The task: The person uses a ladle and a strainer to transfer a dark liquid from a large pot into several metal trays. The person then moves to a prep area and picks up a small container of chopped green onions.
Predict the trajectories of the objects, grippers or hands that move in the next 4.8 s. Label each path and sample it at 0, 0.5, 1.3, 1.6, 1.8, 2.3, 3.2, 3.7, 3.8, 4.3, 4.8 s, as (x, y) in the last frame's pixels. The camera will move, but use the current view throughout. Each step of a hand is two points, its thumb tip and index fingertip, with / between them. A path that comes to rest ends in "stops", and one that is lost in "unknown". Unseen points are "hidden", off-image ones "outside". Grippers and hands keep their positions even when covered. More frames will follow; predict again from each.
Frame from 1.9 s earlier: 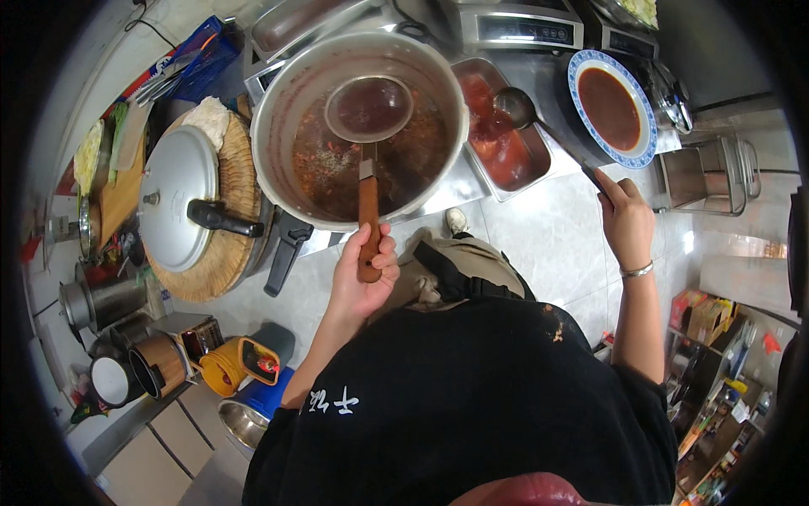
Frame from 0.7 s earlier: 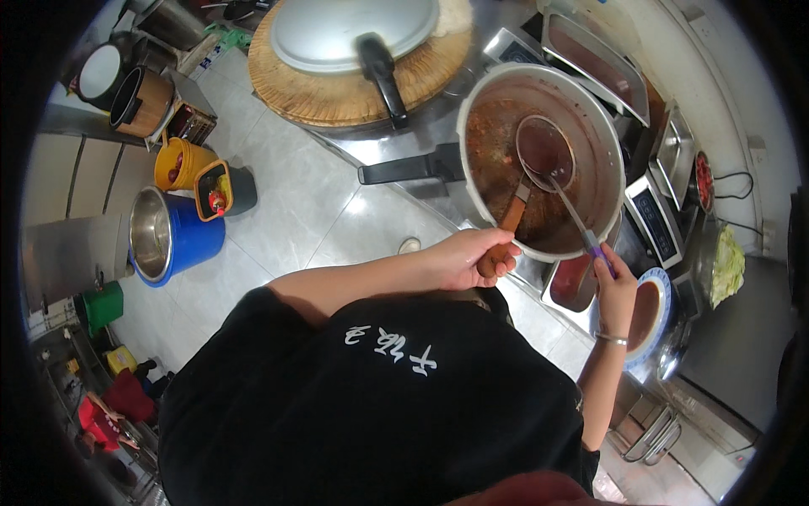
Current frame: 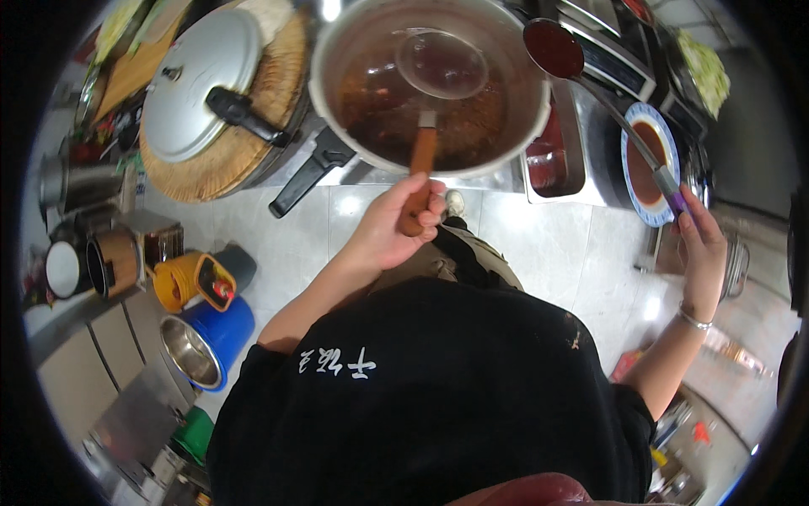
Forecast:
steel ladle with purple handle: (612, 111) (598, 183) (534, 71) (518, 67) (512, 75) (501, 95) (617, 184) (632, 149) (633, 125) (510, 85) (507, 95)
left hand: (418, 175)/(437, 189) (411, 176)/(429, 190) (431, 169)/(448, 184) (434, 172)/(451, 189) (429, 177)/(448, 193) (416, 175)/(438, 189) (404, 173)/(423, 187) stops
right hand: (683, 214)/(684, 190) (633, 243)/(638, 224) (608, 140)/(605, 110) (578, 113)/(573, 86) (569, 118)/(564, 95) (558, 131)/(555, 116) (650, 247)/(653, 230) (646, 231)/(656, 208) (647, 213)/(660, 187) (548, 126)/(547, 104) (562, 144)/(558, 129)

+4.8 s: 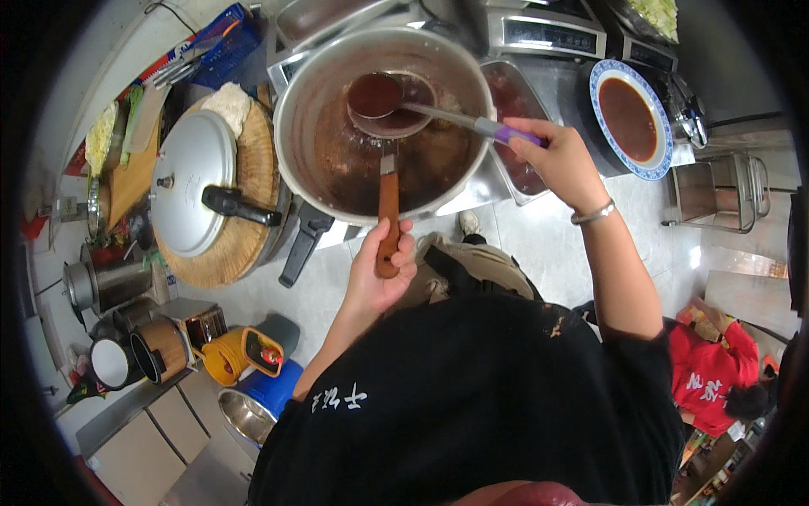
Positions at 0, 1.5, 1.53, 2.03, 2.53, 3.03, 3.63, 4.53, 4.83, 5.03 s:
steel ladle with purple handle: (449, 116) (575, 109) (547, 94) (453, 111) (470, 109) (599, 147) (596, 116) (403, 148) stops
rectangular steel tray: (517, 114) (517, 114) (517, 114) (517, 114) (517, 114) (517, 114) (517, 114) (535, 130) (522, 125) (529, 124)
left hand: (380, 222)/(404, 227) (375, 221)/(397, 226) (376, 221)/(398, 225) (379, 219)/(403, 223) (377, 220)/(402, 224) (376, 220)/(400, 224) (376, 219)/(400, 223) (397, 243)/(415, 250) (480, 217)/(477, 218) (500, 189)/(490, 191)
right hand: (515, 142)/(510, 128) (619, 177)/(620, 148) (607, 171)/(605, 142) (498, 131)/(492, 112) (550, 148)/(545, 131) (660, 210)/(659, 189) (632, 202)/(635, 176) (561, 142)/(563, 137) (548, 140)/(552, 135) (544, 141)/(546, 137)

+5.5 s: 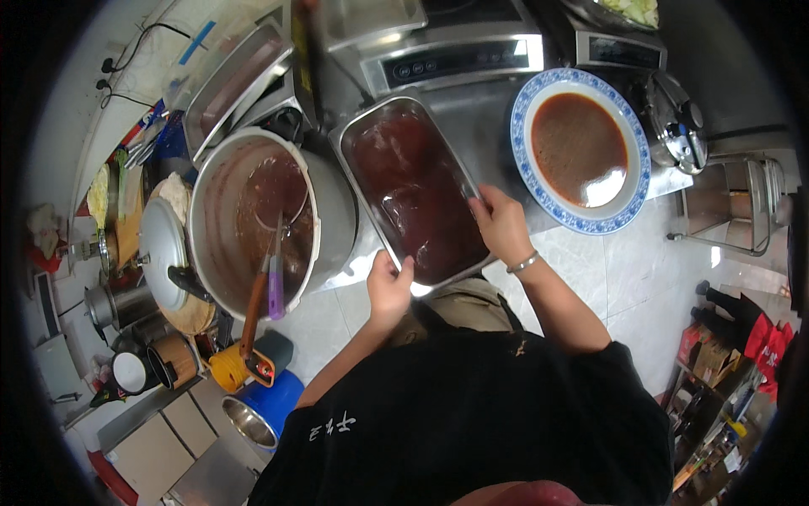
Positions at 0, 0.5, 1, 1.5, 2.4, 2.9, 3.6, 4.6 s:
rectangular steel tray: (416, 192) (492, 138) (523, 63) (512, 41) (491, 32) (460, 13) outside (404, 10)
rectangular steel tray: (373, 18) (373, 18) (373, 18) (373, 18) outside (262, 47) (364, 163) (394, 202)
left hand: (407, 260)/(402, 259) (455, 204)/(447, 206) (479, 109)/(455, 117) (454, 62)/(440, 67) (295, 23)/(281, 26) (183, 122)/(181, 120) (312, 281)/(299, 277) (384, 273)/(375, 263)
right hand: (474, 203)/(478, 191) (552, 170)/(555, 157) (571, 97)/(572, 91) (553, 70)/(558, 66) (513, 69)/(528, 65) (447, 48)/(456, 53) (385, 23)/(375, 33) (442, 192)/(438, 176)

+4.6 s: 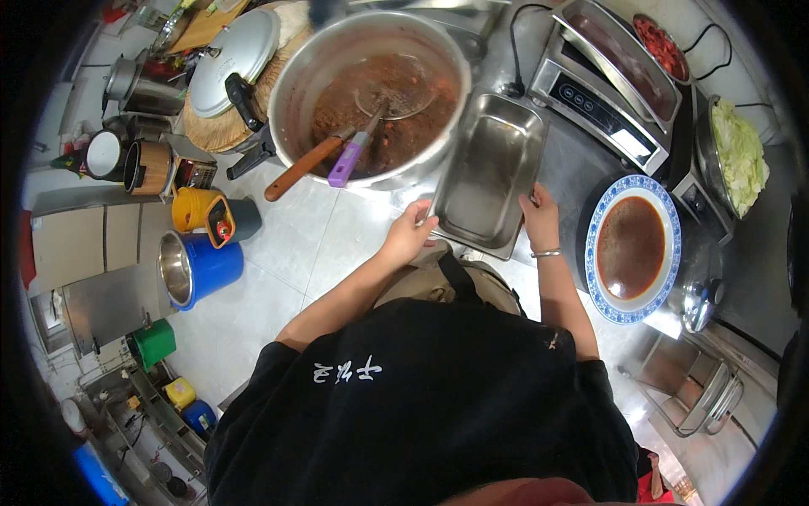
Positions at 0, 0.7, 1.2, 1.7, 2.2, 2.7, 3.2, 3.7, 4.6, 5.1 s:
mesh strainer with wooden handle: (349, 130) (347, 121) (316, 118) (300, 113) (307, 123) (311, 117) (350, 137) (356, 135) stops
steel ladle with purple handle: (369, 128) (369, 124) (392, 114) (407, 130) (446, 89) (450, 95) (419, 123) (438, 99) (421, 126) (489, 163)
rectangular steel tray: (490, 173) (405, 152) stops
left hand: (433, 220)/(428, 207) (291, 152)/(322, 151) (283, 176)/(298, 144) (267, 203)/(273, 157) (265, 213)/(268, 161) (260, 209)/(280, 172) (304, 197)/(324, 194) (313, 186)/(330, 192) (315, 177)/(332, 192) (314, 176)/(330, 191)
right hand: (524, 196)/(527, 182) (351, 181)/(362, 161) (406, 136)/(418, 123) (451, 227)/(457, 195) (429, 205)/(394, 190) (431, 203)/(436, 182) (435, 184)/(448, 166) (449, 147)/(458, 130) (451, 167)/(452, 161) (534, 280)/(537, 254)

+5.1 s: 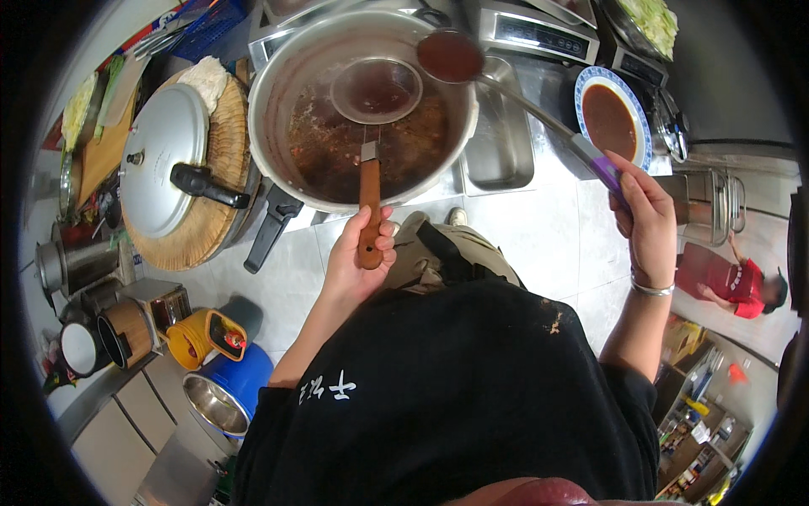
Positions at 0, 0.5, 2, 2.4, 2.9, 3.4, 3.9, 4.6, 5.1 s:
steel ladle with purple handle: (531, 110) (557, 156) (412, 107) (399, 124) (434, 88) (419, 110) (504, 96) (547, 157) (548, 80)
right hand: (624, 176)/(608, 159) (611, 206)/(603, 195) (480, 126)/(471, 123) (464, 150)/(455, 136) (484, 130)/(474, 108) (486, 124)/(478, 121) (599, 149)/(582, 137) (601, 198)/(596, 188) (601, 160)/(599, 135)

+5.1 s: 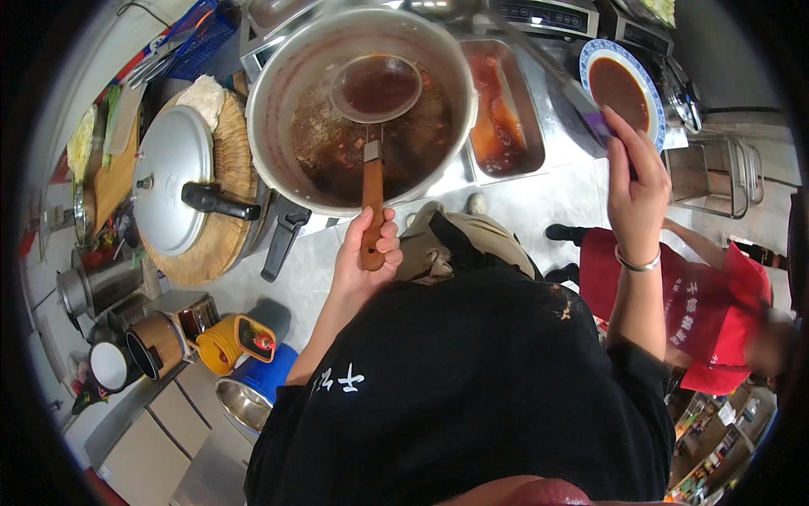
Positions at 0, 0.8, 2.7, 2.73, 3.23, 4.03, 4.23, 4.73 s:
steel ladle with purple handle: (544, 61) (412, 101) (464, 78) (473, 77) (580, 117) (521, 65) (434, 70) (419, 97)
right hand: (608, 141)/(604, 114) (485, 107)/(475, 105) (562, 114)/(544, 104) (578, 115)/(559, 104) (664, 178)/(651, 167) (594, 142)/(586, 118) (504, 109)/(492, 91) (489, 103)/(480, 103)

